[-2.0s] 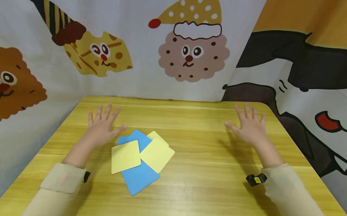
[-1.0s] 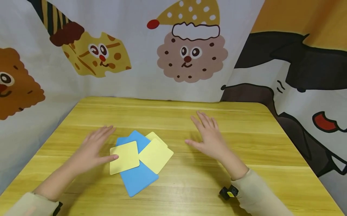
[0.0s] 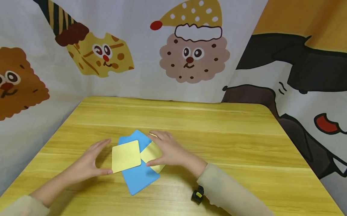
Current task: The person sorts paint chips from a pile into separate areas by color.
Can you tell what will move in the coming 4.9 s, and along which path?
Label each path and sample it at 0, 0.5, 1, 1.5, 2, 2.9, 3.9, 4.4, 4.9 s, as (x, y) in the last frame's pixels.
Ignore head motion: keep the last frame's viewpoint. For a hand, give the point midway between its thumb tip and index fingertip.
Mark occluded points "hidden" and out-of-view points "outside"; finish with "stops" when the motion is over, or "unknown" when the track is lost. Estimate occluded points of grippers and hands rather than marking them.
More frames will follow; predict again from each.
yellow square paint chip: (126, 157) (126, 157) (126, 156) (126, 157) (126, 157) (132, 151) (158, 146) (171, 147) (187, 151)
left hand: (113, 156) (114, 159) (115, 160) (117, 161) (118, 161) (123, 154) (149, 148) (162, 148) (179, 153)
right hand: (146, 149) (139, 153) (137, 154) (136, 154) (135, 155) (142, 150) (169, 147) unknown

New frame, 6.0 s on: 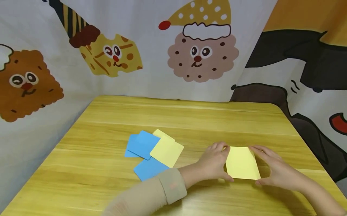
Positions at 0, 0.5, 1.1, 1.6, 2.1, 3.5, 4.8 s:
yellow square paint chip: (242, 163) (253, 164) (257, 165) (257, 165) (256, 165) (257, 160) (257, 160)
left hand: (233, 165) (246, 167) (250, 169) (249, 169) (247, 166) (208, 156) (162, 148)
right hand: (252, 165) (263, 166) (269, 166) (268, 166) (267, 166) (221, 154) (175, 155)

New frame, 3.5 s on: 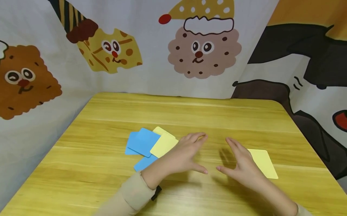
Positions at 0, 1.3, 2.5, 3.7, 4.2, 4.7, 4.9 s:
yellow square paint chip: (164, 146) (167, 150) (167, 150) (184, 154) (203, 163) (228, 170) (237, 170)
left hand: (210, 154) (162, 146) (164, 148) (180, 154) (197, 162) (221, 169) (230, 170)
right hand: (223, 153) (176, 153) (174, 154) (193, 157) (211, 164) (237, 171) (246, 172)

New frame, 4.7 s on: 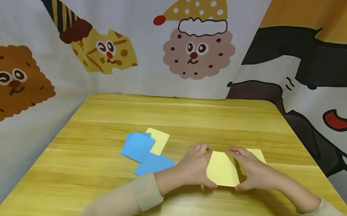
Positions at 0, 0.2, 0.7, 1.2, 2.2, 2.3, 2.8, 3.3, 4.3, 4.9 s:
yellow square paint chip: (222, 169) (232, 169) (251, 168) (258, 166) (255, 164) stops
left hand: (216, 169) (225, 170) (243, 169) (252, 167) (249, 166) (249, 166) (252, 165) (247, 161) (205, 154) (173, 146)
right hand: (231, 170) (240, 171) (259, 170) (266, 167) (264, 164) (264, 164) (264, 159) (251, 155) (212, 149) (188, 151)

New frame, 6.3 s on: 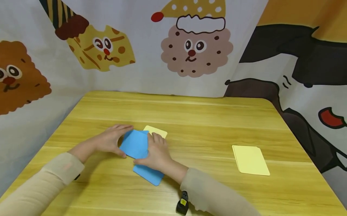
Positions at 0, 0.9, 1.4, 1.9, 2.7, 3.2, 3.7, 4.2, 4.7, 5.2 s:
blue square paint chip: (135, 144) (135, 144) (140, 143) (149, 143) (174, 142) (191, 140) (211, 137) (228, 132) (238, 129) (240, 128)
left hand: (131, 142) (133, 143) (137, 143) (144, 143) (168, 142) (186, 141) (205, 138) (222, 133) (232, 130) (235, 129)
right hand: (142, 147) (143, 147) (149, 145) (158, 144) (181, 143) (199, 141) (219, 137) (237, 133) (245, 131) (247, 130)

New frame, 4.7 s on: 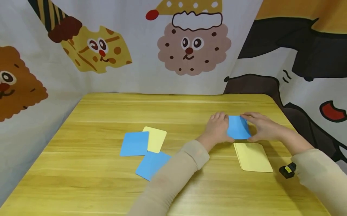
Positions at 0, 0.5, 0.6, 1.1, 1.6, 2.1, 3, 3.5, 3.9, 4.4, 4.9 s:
left hand: (233, 128) (236, 127) (236, 128) (235, 129) (236, 127) (237, 126) (223, 128) (202, 128) (184, 126) (156, 128) (139, 137)
right hand: (246, 128) (247, 127) (247, 128) (248, 129) (249, 130) (248, 126) (232, 129) (210, 133) (192, 138) (174, 141) (156, 142)

